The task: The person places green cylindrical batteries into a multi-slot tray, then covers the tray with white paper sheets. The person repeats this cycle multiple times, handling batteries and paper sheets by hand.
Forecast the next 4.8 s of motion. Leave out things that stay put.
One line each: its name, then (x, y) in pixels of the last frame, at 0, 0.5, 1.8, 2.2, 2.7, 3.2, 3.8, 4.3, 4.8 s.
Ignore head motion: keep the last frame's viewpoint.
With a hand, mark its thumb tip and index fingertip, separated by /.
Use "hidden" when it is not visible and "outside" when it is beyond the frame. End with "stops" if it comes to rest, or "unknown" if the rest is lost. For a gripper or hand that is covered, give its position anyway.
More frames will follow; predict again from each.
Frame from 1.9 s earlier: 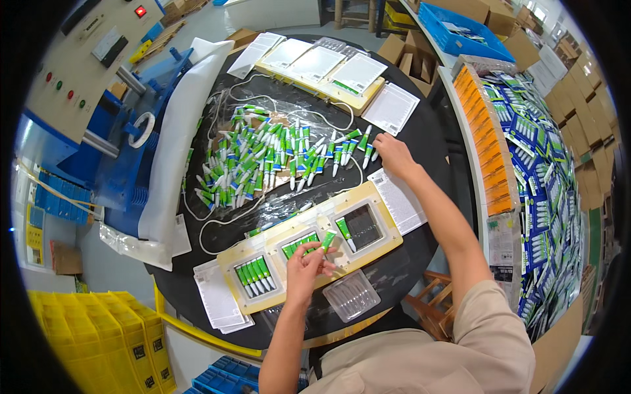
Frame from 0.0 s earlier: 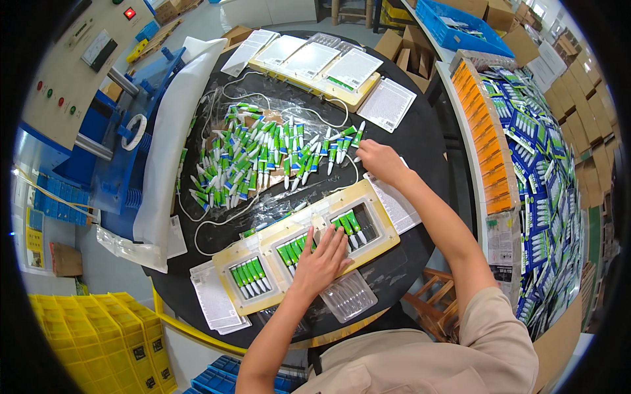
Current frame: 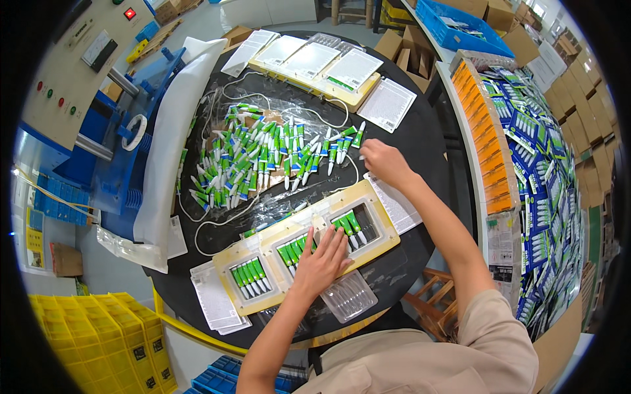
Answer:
white printed backing card: (396, 205) (396, 205) (396, 205) (396, 205) (415, 201) (358, 241) stops
white printed backing card: (214, 294) (214, 294) (214, 294) (214, 294) (219, 287) (223, 291) (257, 276) stops
white printed backing card: hidden hidden hidden hidden hidden (401, 190) (401, 190) (406, 192) (308, 253)
green and white tube: (363, 157) (363, 218) (361, 216) (367, 219) (367, 219) hidden hidden hidden hidden
left hand: (349, 260)/(343, 237) (352, 262)/(347, 233) (321, 312)/(315, 297) (253, 325)/(240, 313) (234, 322)/(222, 308) (234, 325)/(227, 311) (274, 309)/(274, 294) (294, 304)/(271, 274) (289, 286)/(267, 256)
right hand: (368, 161)/(367, 158) (368, 230)/(369, 222) (365, 224)/(364, 214) (395, 217)/(388, 196) (431, 213)/(424, 199) (372, 256)/(363, 240) (415, 212)/(406, 193) (429, 210)/(422, 200) (329, 276)/(318, 264)

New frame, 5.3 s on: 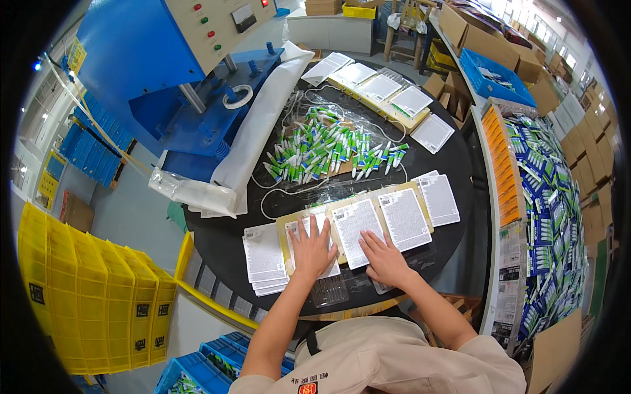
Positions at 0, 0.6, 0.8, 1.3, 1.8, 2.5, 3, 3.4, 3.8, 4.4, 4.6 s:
sealed blister pack, white back and blue front: (411, 101) (411, 101) (411, 101) (411, 101) (411, 101) (411, 101) (411, 101) (411, 101) (411, 101) (411, 101) (419, 196)
left hand: (333, 245)/(326, 219) (302, 260)/(285, 243) (303, 270)/(287, 255) (310, 276)/(290, 255) (306, 281)/(293, 256) (324, 276)/(313, 246) (360, 270)/(364, 241) (356, 272)/(361, 240) (351, 258)/(336, 232) (289, 339)/(301, 333) (294, 326)/(309, 317)
right hand: (366, 267)/(363, 240) (350, 254)/(355, 229) (342, 247)/(349, 222) (310, 248)/(318, 224) (308, 251)/(315, 225) (351, 271)/(346, 239) (387, 256)/(382, 226) (385, 245)/(381, 216) (464, 181)/(462, 187) (431, 278)/(427, 276) (447, 228)/(437, 213)

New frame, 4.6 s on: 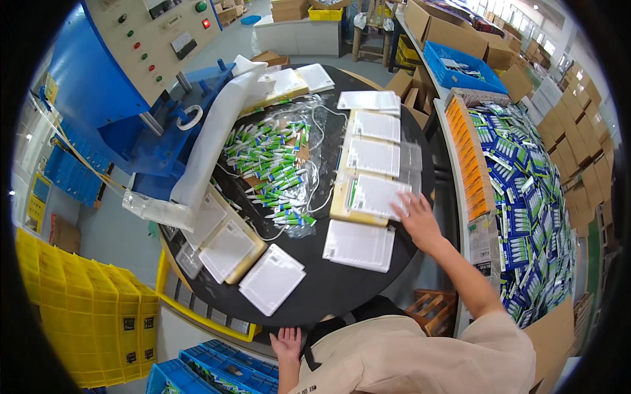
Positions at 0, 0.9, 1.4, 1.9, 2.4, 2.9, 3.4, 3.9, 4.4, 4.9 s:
sealed blister pack, white back and blue front: (379, 197) (355, 248) (489, 37) hidden hidden hidden hidden hidden hidden hidden
sealed blister pack, white back and blue front: (376, 126) (376, 126) (376, 126) (355, 218) (343, 218) (311, 233) (303, 223) hidden hidden hidden
sealed blister pack, white back and blue front: (374, 157) (374, 157) (374, 157) (374, 157) (374, 157) (374, 157) (300, 231) hidden hidden hidden
clear plastic blister shell: hidden (303, 284) (303, 284) (303, 284) (303, 284) (303, 284) (303, 284) (293, 282) (295, 286) (259, 245)
left hand: (267, 332)/(281, 323) (204, 290)/(218, 282) (215, 296)/(227, 289) (208, 303)/(219, 296) (227, 312)/(236, 310) (302, 307)/(295, 297) (294, 305)/(292, 301) (290, 300)/(289, 301) (290, 305)/(287, 304) (261, 265)/(261, 261)
right hand: (406, 228)/(393, 213) (370, 234)/(368, 230) (343, 243)/(335, 238) (372, 251)/(368, 227) (362, 245)/(352, 228) (317, 269)/(315, 257) (321, 246)/(322, 237) (456, 226)/(462, 219) (347, 292)/(343, 284) (347, 288)/(345, 285)

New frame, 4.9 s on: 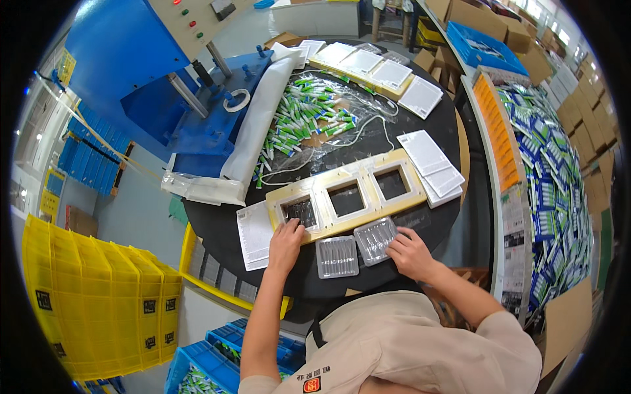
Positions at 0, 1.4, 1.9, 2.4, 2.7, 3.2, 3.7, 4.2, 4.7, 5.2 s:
clear plastic blister shell: (378, 240) (342, 202) (343, 201) (345, 200) (346, 197) (346, 200) (342, 197) stops
clear plastic blister shell: hidden (365, 202) (391, 183) stops
green and white tube: hidden hidden hidden hidden hidden hidden (271, 146) (269, 207) (277, 211) (282, 207)
green and white tube: hidden hidden hidden hidden hidden hidden (289, 137) (298, 175) (285, 203) (285, 203)
left hand: (300, 234)/(300, 229) (354, 241)/(352, 222) (358, 231)/(355, 215) (358, 222)/(355, 220) (359, 223)/(356, 220) (298, 217)/(297, 214) (286, 164)/(289, 156) (276, 219)/(275, 212) (293, 230)/(288, 219) (297, 236)/(294, 219)
right hand: (392, 253)/(391, 251) (352, 213)/(351, 210) (401, 203)/(399, 197) (384, 199)/(382, 191) (365, 224)/(364, 215) (361, 223)/(364, 218) (304, 155)/(305, 148) (325, 194)/(320, 187) (313, 220)/(306, 211) (300, 229)/(301, 220)

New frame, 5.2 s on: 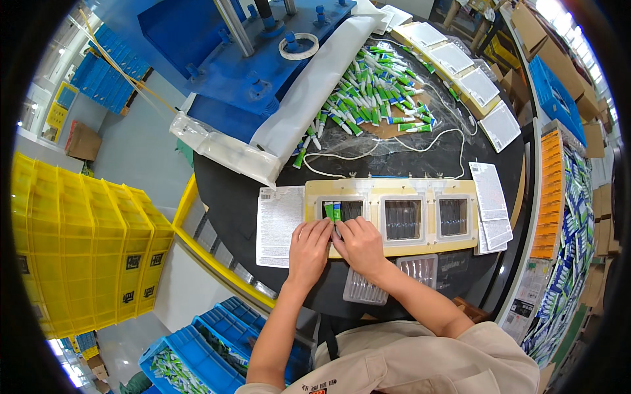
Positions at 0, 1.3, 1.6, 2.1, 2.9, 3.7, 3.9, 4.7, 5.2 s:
green and white tube: (301, 155) (301, 155) (301, 155) (300, 147) (342, 209) (346, 216) stops
green and white tube: (353, 126) (353, 126) (353, 126) (357, 154) (349, 210) (352, 215) stops
green and white tube: hidden hidden (348, 122) (348, 122) (348, 122) (358, 124) (364, 130) (357, 218) (358, 217)
left hand: (328, 240)/(332, 221) (328, 241)/(328, 217) (330, 231)/(328, 204) (300, 155)/(294, 150) (340, 240)/(342, 223) (353, 249)/(352, 223) (352, 250)/(346, 221) (351, 253)/(345, 226) (378, 115)/(366, 114)
right hand: (335, 234)/(340, 224) (342, 242)/(335, 228) (358, 158)/(358, 153) (368, 163)/(370, 157) (357, 237)/(351, 225) (361, 135)/(359, 133) (365, 143)/(364, 137) (372, 229)/(363, 217) (416, 149)/(416, 142)

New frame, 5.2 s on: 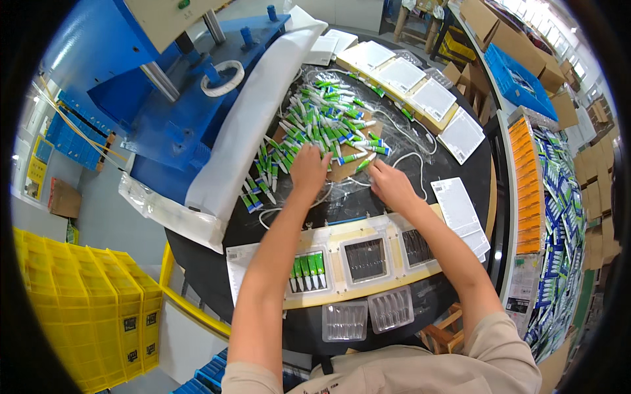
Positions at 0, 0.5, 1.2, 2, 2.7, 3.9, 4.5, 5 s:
green and white tube: (322, 155) (323, 210) (354, 254) stops
green and white tube: (366, 164) (358, 255) (365, 255) stops
green and white tube: (376, 149) (376, 149) (373, 175) (374, 254) stops
green and white tube: hidden hidden hidden hidden (319, 163) (367, 249) (365, 249) (370, 260)
green and white tube: (351, 158) (351, 158) (351, 158) (351, 158) (348, 161) (377, 249) (376, 254) (377, 258)
green and white tube: hidden hidden hidden hidden hidden (382, 166) (382, 166) (388, 182)
left hand: (330, 155)/(319, 155) (318, 212)/(317, 205) (358, 278)/(356, 263) (361, 288)/(358, 263) (326, 180)/(324, 169) (374, 281)/(369, 258) (372, 287)/(370, 255) (309, 168)/(314, 156)
right hand: (374, 181)/(372, 175) (357, 269)/(359, 261) (383, 177)/(377, 168) (373, 274)/(366, 264) (366, 163)/(368, 153) (378, 261)/(381, 252) (386, 266)/(385, 259) (392, 189)/(390, 180)

